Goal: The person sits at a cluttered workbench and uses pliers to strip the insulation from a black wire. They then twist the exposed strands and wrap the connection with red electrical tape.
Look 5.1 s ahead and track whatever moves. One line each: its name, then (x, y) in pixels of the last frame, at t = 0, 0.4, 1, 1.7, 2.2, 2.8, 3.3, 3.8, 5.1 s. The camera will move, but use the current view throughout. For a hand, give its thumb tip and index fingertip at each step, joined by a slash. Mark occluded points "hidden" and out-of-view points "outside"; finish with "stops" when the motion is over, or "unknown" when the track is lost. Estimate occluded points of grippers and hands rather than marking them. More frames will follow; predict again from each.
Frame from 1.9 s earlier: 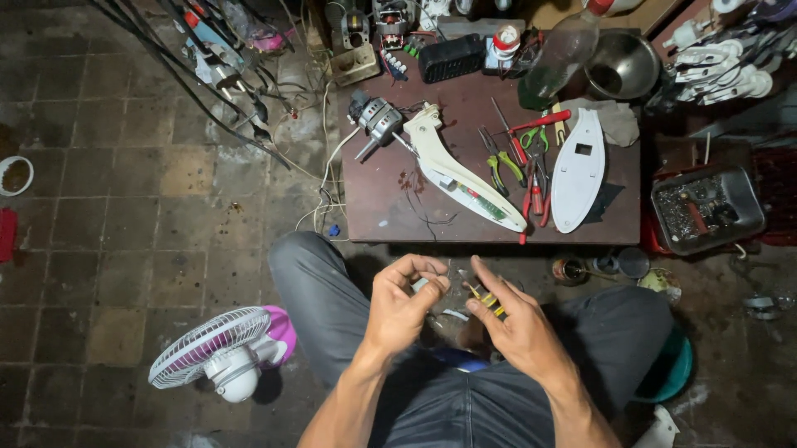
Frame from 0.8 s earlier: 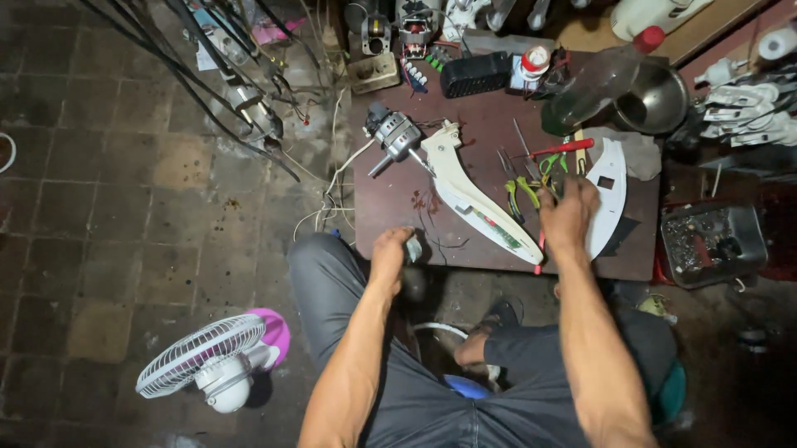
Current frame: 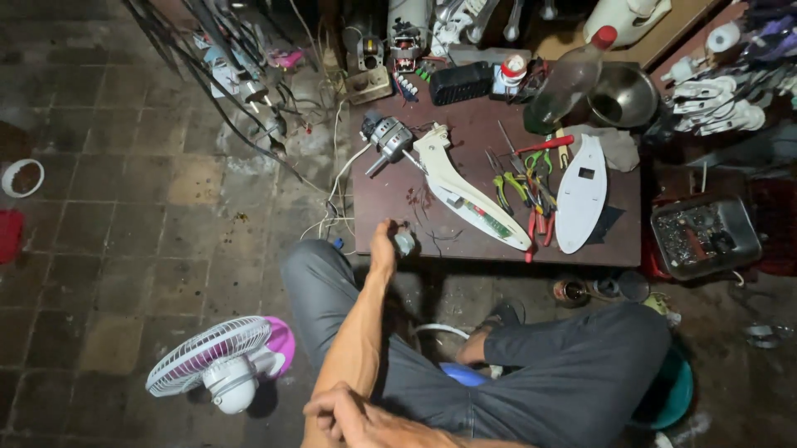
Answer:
small round motor with wire leads: (403, 241) (400, 243) (407, 244) (404, 245) (407, 241) (427, 262) (425, 255) (428, 264) (425, 270)
left hand: (386, 221)/(401, 222) (382, 223)/(398, 222) (393, 224)/(407, 222) (400, 231)/(401, 227) (410, 223)/(410, 222) (444, 247)/(447, 236) (440, 240)/(442, 232) (442, 252)/(433, 244) (441, 253)/(423, 248)
right hand: outside/(314, 409) outside/(300, 436) (310, 425)/(293, 436) (344, 399)/(323, 377) (452, 250)/(455, 247) (451, 248)/(458, 237) (460, 246)/(456, 240) (452, 251)/(449, 251) (445, 253)/(444, 253)

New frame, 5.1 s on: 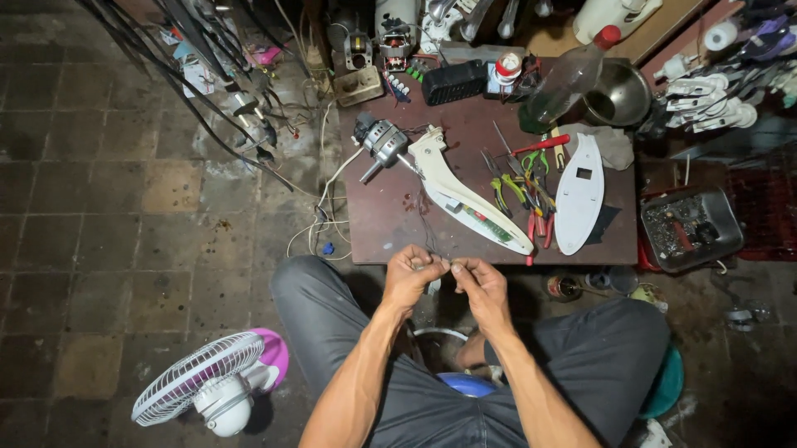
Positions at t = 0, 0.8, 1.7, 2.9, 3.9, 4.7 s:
small round motor with wire leads: (433, 285) (430, 280) (426, 283) (423, 269) (425, 282) (429, 271)

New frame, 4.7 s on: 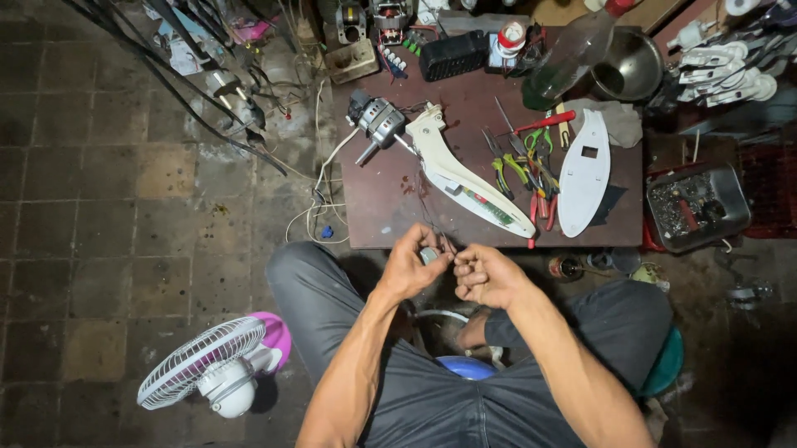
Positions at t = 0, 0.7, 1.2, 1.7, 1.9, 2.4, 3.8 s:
left hand: (449, 257)/(435, 246) (451, 255)/(428, 237) (446, 250)/(420, 235) (451, 254)/(426, 237) stops
right hand: (459, 256)/(458, 263) (453, 254)/(455, 257) (457, 255)/(459, 243) (456, 255)/(455, 259) (464, 251)/(465, 243) (457, 255)/(457, 259) (459, 261)/(452, 257)

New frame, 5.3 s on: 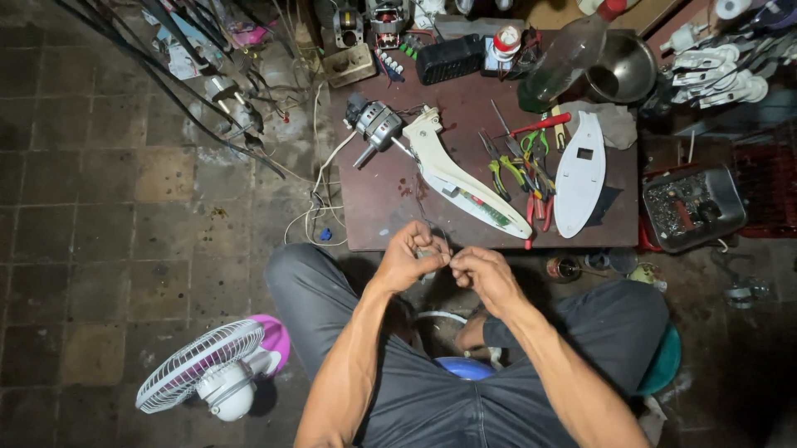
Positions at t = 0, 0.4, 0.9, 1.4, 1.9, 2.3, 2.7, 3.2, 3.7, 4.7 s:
right hand: (455, 260)/(453, 265) (461, 262)/(459, 256) (451, 258)/(451, 253) (456, 261)/(452, 268) (453, 263)/(452, 259) (462, 258)/(461, 255) (455, 255)/(453, 250) (462, 256)/(461, 246) (455, 258)/(454, 258) (456, 257)/(458, 260)

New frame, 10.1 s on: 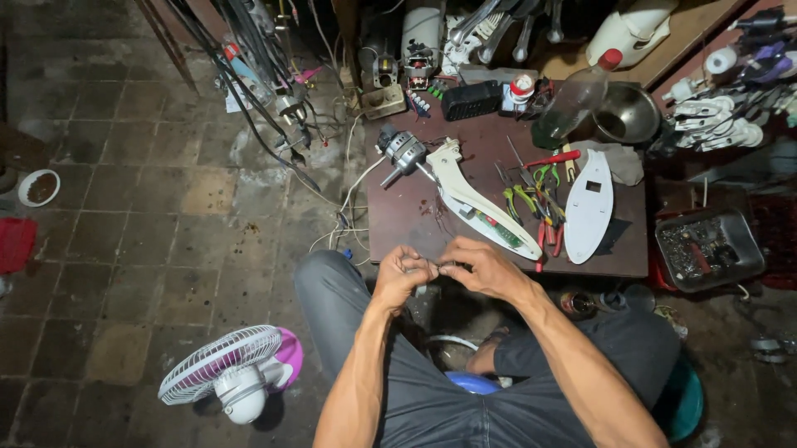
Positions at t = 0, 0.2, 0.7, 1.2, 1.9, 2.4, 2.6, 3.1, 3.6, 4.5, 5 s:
small round motor with wire leads: (420, 287) (421, 287) (417, 277) (424, 289) (412, 248) (419, 233) (417, 229) (408, 237) stops
left hand: (434, 275)/(418, 257) (434, 276)/(420, 256) (436, 275)/(420, 259) (437, 276)/(426, 257) (429, 248)/(424, 239) (425, 228)/(420, 222) (424, 229)/(418, 223) (403, 189)/(392, 181) (421, 154)/(387, 138) (362, 150)/(351, 151) (340, 188)/(331, 187)
right hand: (445, 270)/(439, 264) (446, 270)/(438, 265) (447, 268)/(442, 266) (447, 269)/(449, 270) (532, 215)/(532, 214) (604, 236)/(612, 230) (605, 237)/(607, 234) (629, 230)/(627, 214) (490, 221)/(500, 202) (412, 230)/(423, 212) unknown

